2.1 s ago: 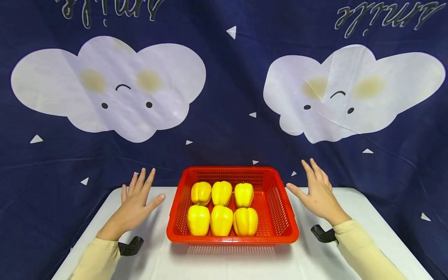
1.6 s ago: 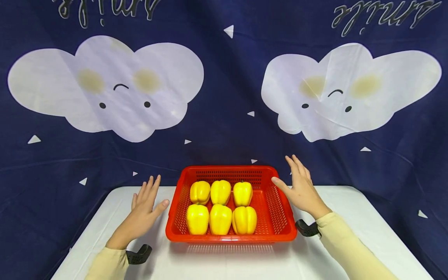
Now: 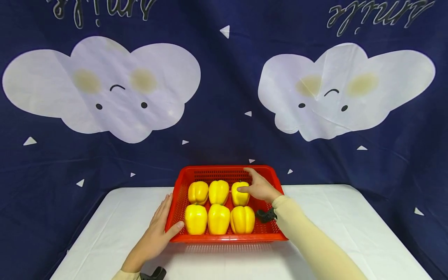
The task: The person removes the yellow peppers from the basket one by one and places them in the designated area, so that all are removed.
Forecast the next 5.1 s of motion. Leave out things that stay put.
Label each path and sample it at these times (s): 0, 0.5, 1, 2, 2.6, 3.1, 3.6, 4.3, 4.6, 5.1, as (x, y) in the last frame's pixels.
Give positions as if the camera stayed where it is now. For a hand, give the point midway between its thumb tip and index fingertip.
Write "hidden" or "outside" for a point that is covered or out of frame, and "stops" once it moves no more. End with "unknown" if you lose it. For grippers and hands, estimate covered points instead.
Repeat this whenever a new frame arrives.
yellow bell pepper: (240, 194) (240, 194) (240, 193) (239, 191) (240, 186) (246, 183) (255, 180) (276, 176) (284, 177) (292, 178)
right hand: (242, 179) (239, 189) (240, 193) (239, 191) (242, 186) (247, 182) (256, 181) (279, 177) (287, 177) (295, 178)

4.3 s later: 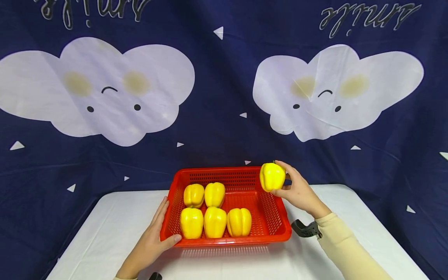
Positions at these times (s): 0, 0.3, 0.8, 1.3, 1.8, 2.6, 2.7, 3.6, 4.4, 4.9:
yellow bell pepper: (272, 177) (280, 177) (287, 179) (289, 184) (291, 189) (289, 194) stops
right hand: (275, 178) (283, 178) (290, 179) (292, 184) (294, 188) (293, 192) stops

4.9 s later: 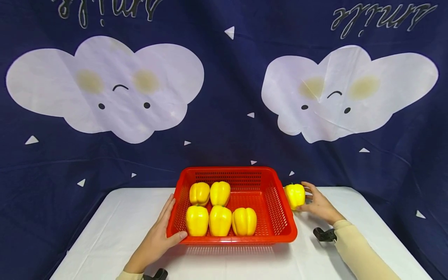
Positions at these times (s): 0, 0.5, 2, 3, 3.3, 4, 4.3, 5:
right hand: (299, 196) (301, 181) (255, 172) (234, 176) (228, 180) (221, 183) (218, 187) (218, 193)

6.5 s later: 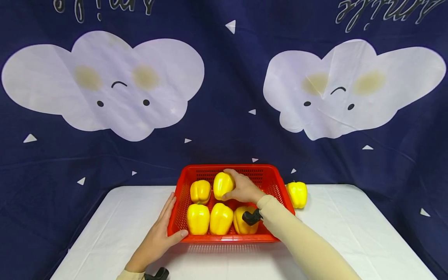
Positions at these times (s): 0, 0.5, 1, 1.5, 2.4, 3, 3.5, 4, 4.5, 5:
yellow bell pepper: (223, 186) (228, 185) (237, 184) (252, 182) (278, 182) (292, 183) (302, 184) (311, 184) (317, 185) (320, 186)
right hand: (223, 184) (229, 183) (238, 183) (254, 181) (280, 182) (295, 182) (305, 183) (314, 184) (322, 185) (325, 187)

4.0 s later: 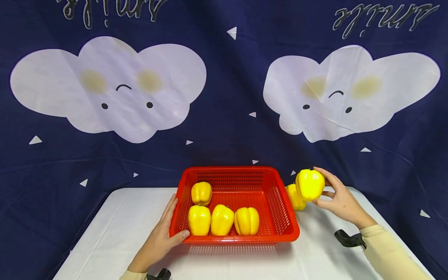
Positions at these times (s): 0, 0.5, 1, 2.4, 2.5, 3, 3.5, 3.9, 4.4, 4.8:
yellow bell pepper: (310, 185) (316, 186) (319, 187) (321, 194) (321, 195) (321, 198) (319, 198) stops
right hand: (313, 185) (321, 186) (324, 188) (326, 194) (326, 195) (325, 197) (323, 198) stops

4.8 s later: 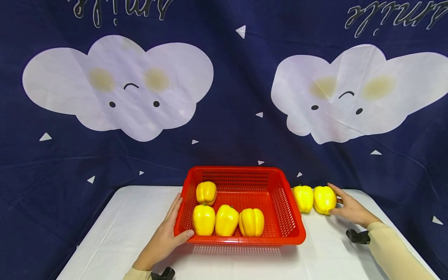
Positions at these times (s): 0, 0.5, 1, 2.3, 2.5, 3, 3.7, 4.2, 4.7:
right hand: (329, 199) (330, 197) (327, 184) (266, 173) (258, 173) (240, 174) (220, 179) (212, 185) (209, 187)

